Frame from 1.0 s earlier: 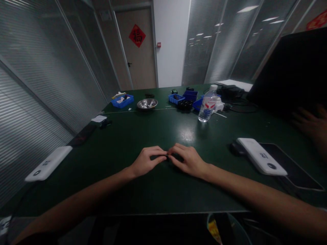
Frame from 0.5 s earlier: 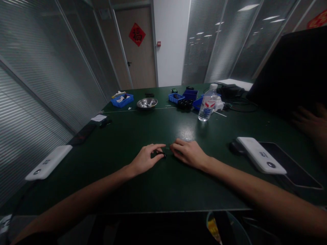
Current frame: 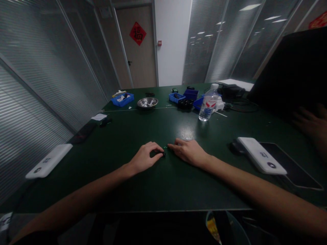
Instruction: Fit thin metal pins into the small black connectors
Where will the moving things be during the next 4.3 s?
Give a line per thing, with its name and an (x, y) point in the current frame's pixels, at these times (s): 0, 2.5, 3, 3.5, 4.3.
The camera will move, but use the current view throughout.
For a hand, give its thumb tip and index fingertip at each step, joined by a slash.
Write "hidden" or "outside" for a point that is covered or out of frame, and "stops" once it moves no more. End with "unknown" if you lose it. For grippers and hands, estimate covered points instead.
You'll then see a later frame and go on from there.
small black connector: (160, 152) (97, 133) (97, 134) hidden hidden
left hand: (162, 155)/(165, 153) (99, 133)/(100, 131) (99, 133)/(99, 131) unknown
right hand: (175, 151)/(168, 145) (177, 147)/(175, 146) stops

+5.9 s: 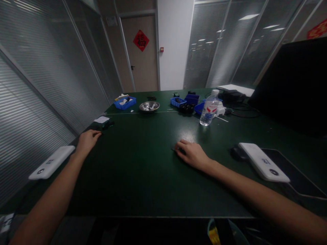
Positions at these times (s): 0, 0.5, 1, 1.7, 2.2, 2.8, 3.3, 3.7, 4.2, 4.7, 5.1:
left hand: (100, 134)/(101, 133) (99, 135)/(100, 133) (98, 134)/(99, 130) (98, 134)/(98, 132) (98, 135)/(100, 134) (100, 135)/(100, 137) (102, 134)/(100, 137) (100, 135)/(101, 136) (101, 135)/(101, 136) (100, 135)/(100, 136) (108, 136)/(108, 135)

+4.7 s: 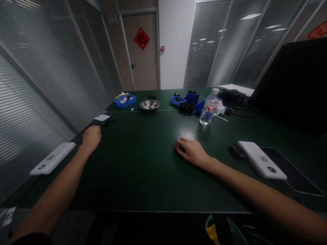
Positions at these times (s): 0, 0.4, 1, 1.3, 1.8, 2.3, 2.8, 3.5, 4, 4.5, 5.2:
small black connector: hidden hidden (160, 152) (159, 152) (162, 154) (164, 156) (163, 156) (162, 155) (161, 161) (162, 158) (120, 135)
thin metal pin with black grip: (177, 148) (176, 147) (176, 153) (174, 154) (173, 154) (174, 157) (175, 156) (174, 155) (175, 156) (175, 155) (180, 147)
left hand: (101, 132)/(101, 133) (108, 133)/(109, 133) (163, 155)/(165, 153) (162, 156)/(165, 152) (163, 156)/(167, 154) (165, 159)/(169, 156) (166, 159)/(170, 154) (166, 158)/(171, 154) (164, 169)/(165, 162) (166, 163)/(167, 159) (123, 137)/(125, 134)
right hand: (178, 149)/(176, 148) (177, 149)/(176, 148) (175, 153)/(175, 152) (173, 155)/(173, 154) (173, 156)/(173, 156) (172, 158)/(172, 158) (172, 156)/(170, 156) (173, 157)/(172, 156) (176, 158)/(177, 158) (176, 157)/(178, 156) (181, 149)/(182, 149)

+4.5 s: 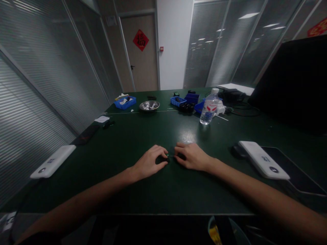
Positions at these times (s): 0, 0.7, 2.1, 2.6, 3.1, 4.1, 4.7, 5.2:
small black connector: (162, 159) (120, 137) (107, 135) (108, 135) (109, 135) (110, 135) stops
thin metal pin with black grip: (176, 157) (181, 148) stops
left hand: (167, 164)/(168, 160) (123, 139)/(125, 135) (108, 135)/(110, 133) (108, 136)/(109, 136) (108, 136)/(110, 135) (109, 136)/(110, 136) (111, 134)/(111, 135) (114, 136)/(114, 136)
right hand: (177, 158)/(178, 157) (181, 150)/(182, 150) stops

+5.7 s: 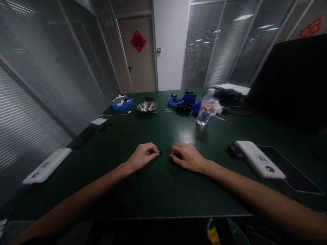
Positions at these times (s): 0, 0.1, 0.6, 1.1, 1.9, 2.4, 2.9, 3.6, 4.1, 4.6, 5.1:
left hand: (160, 155)/(160, 155) (159, 156)/(160, 156) (161, 159)/(163, 155) (161, 160)/(164, 156) (157, 154)/(161, 149) (157, 156)/(160, 148) (157, 156)/(161, 150) (156, 156)/(160, 150) (155, 156)/(159, 150) (155, 157)/(159, 151) (157, 158)/(162, 155)

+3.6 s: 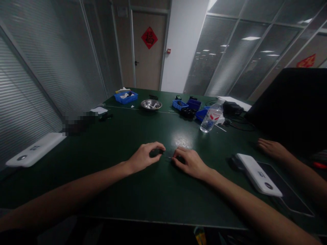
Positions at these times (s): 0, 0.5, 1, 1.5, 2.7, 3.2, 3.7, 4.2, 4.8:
small black connector: (157, 152) (158, 152) (159, 154) (160, 156) (164, 161) (164, 162) (164, 160) (163, 159) (159, 158)
left hand: (161, 157)/(166, 150) (160, 157)/(165, 151) (160, 158)/(165, 152) (162, 159)/(168, 156) (164, 163)/(170, 160) (166, 165)/(172, 161) (166, 163)/(173, 157) (165, 163)/(174, 155) (163, 162)/(167, 158)

